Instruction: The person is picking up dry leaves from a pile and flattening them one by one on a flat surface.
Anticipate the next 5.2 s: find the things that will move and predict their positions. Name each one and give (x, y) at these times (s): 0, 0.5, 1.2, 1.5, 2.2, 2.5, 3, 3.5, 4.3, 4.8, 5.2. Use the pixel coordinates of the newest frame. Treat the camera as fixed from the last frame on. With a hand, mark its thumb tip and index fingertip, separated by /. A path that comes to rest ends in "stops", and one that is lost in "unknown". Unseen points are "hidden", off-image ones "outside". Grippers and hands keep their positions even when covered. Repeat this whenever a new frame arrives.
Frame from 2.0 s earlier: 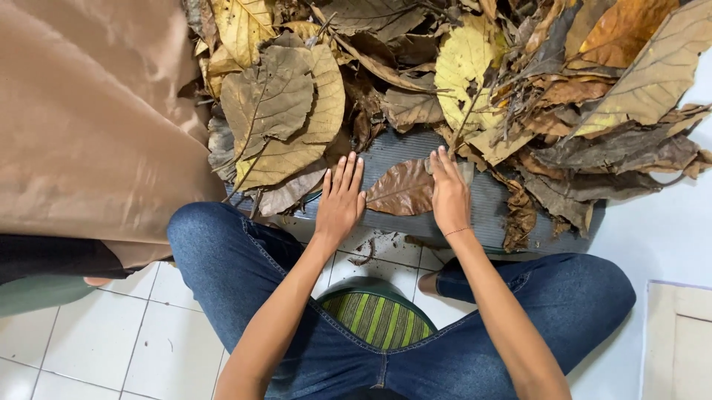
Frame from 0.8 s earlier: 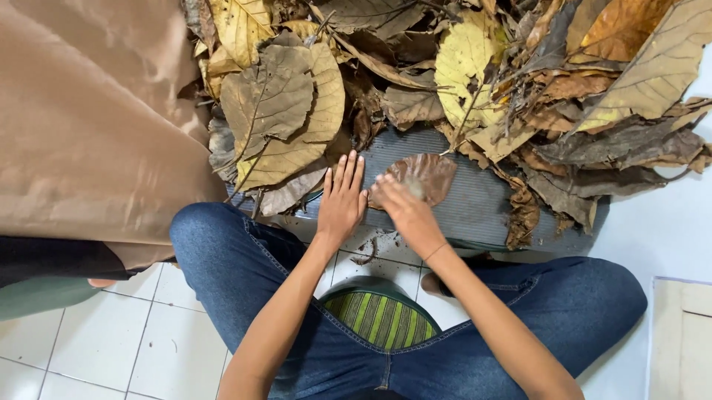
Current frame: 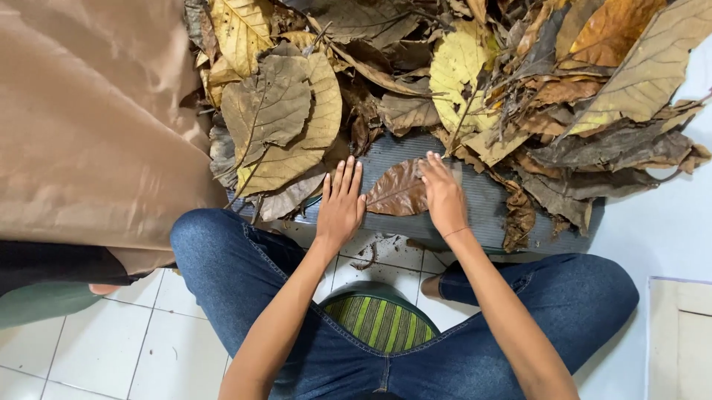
small grey wiping cloth: (451, 176) (449, 174) (406, 189) (441, 176) (402, 187) (428, 172) (424, 178) (422, 185) hidden hidden hidden
right hand: (424, 177)/(419, 165) (425, 180)/(420, 160) (384, 200)/(371, 188) (416, 181)/(409, 162) (388, 202)/(373, 191) (407, 182)/(398, 168) (401, 190)/(391, 182) (402, 199)/(397, 194) (377, 211)/(369, 192) (413, 185)/(410, 163) (385, 204)/(379, 184)

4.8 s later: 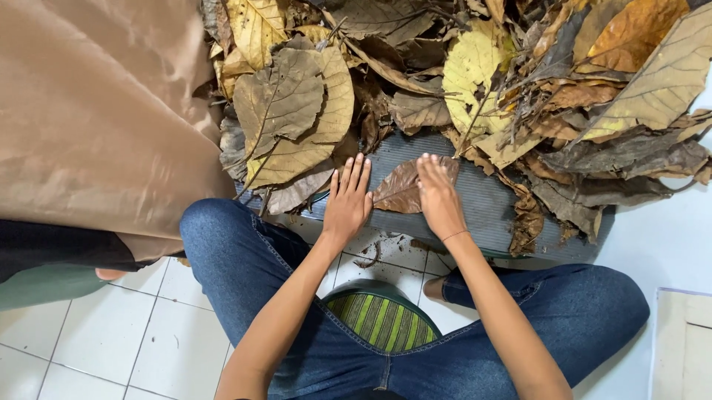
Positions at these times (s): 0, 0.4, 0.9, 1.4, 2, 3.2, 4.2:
right hand: (421, 185)/(419, 162) (392, 202)/(386, 182) (441, 179)/(440, 158) (426, 180)/(426, 160) (409, 186)/(407, 167) (413, 181)/(409, 165) (387, 203)/(382, 185)

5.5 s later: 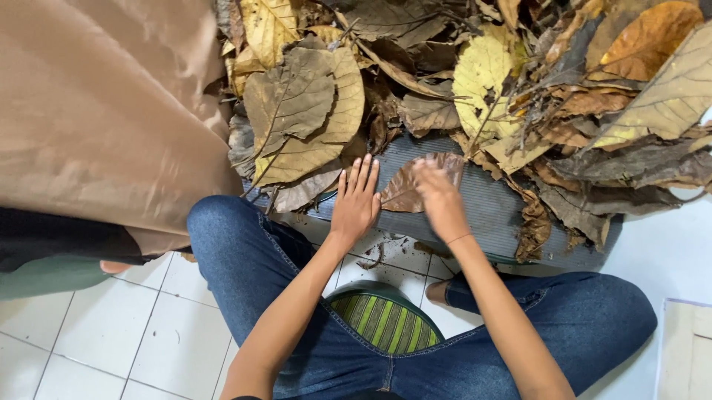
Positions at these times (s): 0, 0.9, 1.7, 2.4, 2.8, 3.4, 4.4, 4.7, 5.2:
left hand: (378, 194)/(378, 163) (379, 193)/(379, 162) (379, 193)/(379, 162) (378, 193)/(379, 163) (378, 192)/(379, 162) (379, 193)/(380, 163) (386, 193)/(379, 162) (389, 197)/(382, 164) (393, 200)/(393, 169)
right hand: (420, 189)/(412, 173) (411, 194)/(406, 178) (415, 196)/(405, 182) (444, 178)/(441, 157) (403, 201)/(395, 183) (403, 198)/(396, 180) (410, 200)/(403, 180) (429, 184)/(426, 164) (415, 193)/(409, 174)

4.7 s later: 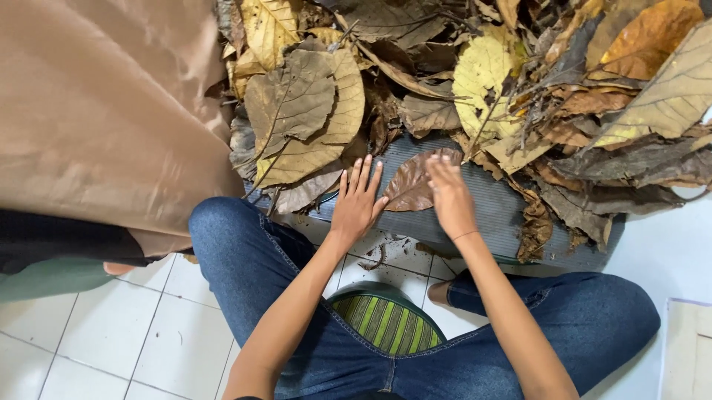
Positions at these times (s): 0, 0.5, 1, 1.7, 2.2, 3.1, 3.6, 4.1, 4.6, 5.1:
brown oval dry leaf: (422, 180) (422, 180) (422, 180) (422, 180) (420, 189) (421, 190) (415, 191) (413, 194) (420, 190) (414, 194)
left hand: (389, 197)/(381, 164) (393, 200)/(392, 169) (390, 204)/(396, 174) (392, 205)/(401, 188) (392, 205)/(403, 196) (376, 199)/(393, 186) (375, 198)/(368, 185) (371, 193)/(375, 185) (372, 193)/(378, 191) (380, 195)/(380, 191)
right hand: (429, 183)/(426, 164) (415, 192)/(409, 174) (404, 203)/(399, 187) (443, 184)/(440, 164) (442, 183)/(440, 162) (478, 192)/(483, 173) (443, 199)/(457, 174) (442, 200)/(453, 176) (472, 201)/(460, 194) (453, 202)/(449, 195)

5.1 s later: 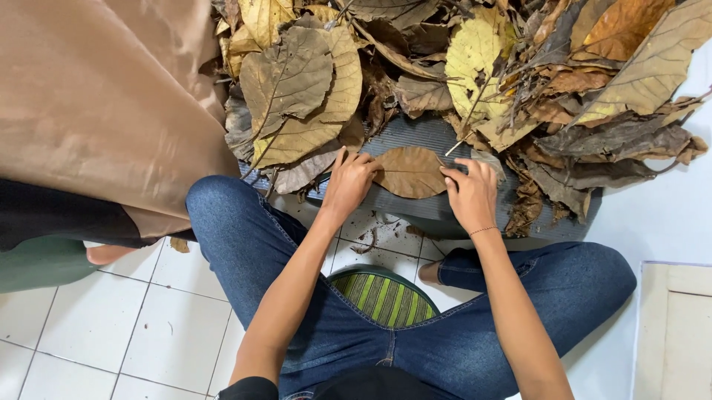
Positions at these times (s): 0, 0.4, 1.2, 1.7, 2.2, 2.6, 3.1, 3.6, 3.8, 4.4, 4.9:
small grey wiping cloth: (487, 168) (487, 168) (482, 168) (421, 192) (421, 181) hidden hidden hidden hidden hidden hidden
left hand: (377, 174)/(378, 170) (381, 174)/(377, 168) (388, 173)/(380, 167) (428, 212)/(423, 164) (404, 189)/(419, 168) (433, 183)/(418, 184) (435, 170)/(441, 148) (400, 170)/(409, 144) (418, 176)/(432, 150) (430, 170)/(440, 144) (420, 167)/(423, 141)
right hand: (448, 178)/(444, 172) (445, 173)/(446, 164) (476, 181)/(486, 166) (410, 198)/(410, 182) (431, 173)/(424, 169) (436, 179)/(433, 153) (441, 180)/(441, 157) (437, 180)/(437, 149) (430, 187)/(438, 149) stops

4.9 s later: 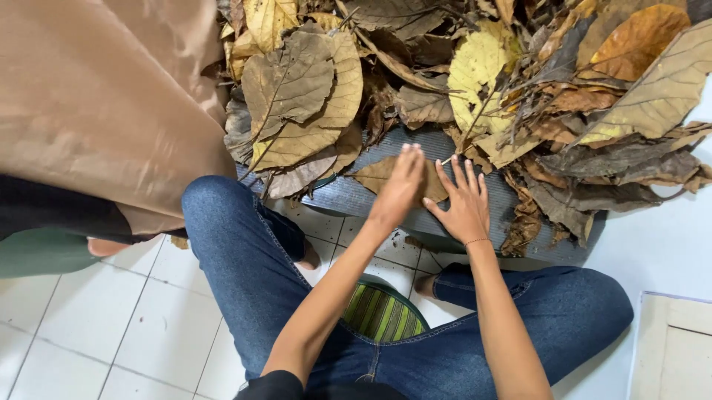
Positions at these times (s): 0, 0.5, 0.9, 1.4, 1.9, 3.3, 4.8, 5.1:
left hand: (415, 180)/(420, 154) (399, 173)/(407, 143) (380, 165)/(389, 134) (382, 169)/(387, 142) (380, 173)/(388, 139) (427, 184)/(433, 160) (369, 187)/(379, 149) (406, 194)/(421, 167)

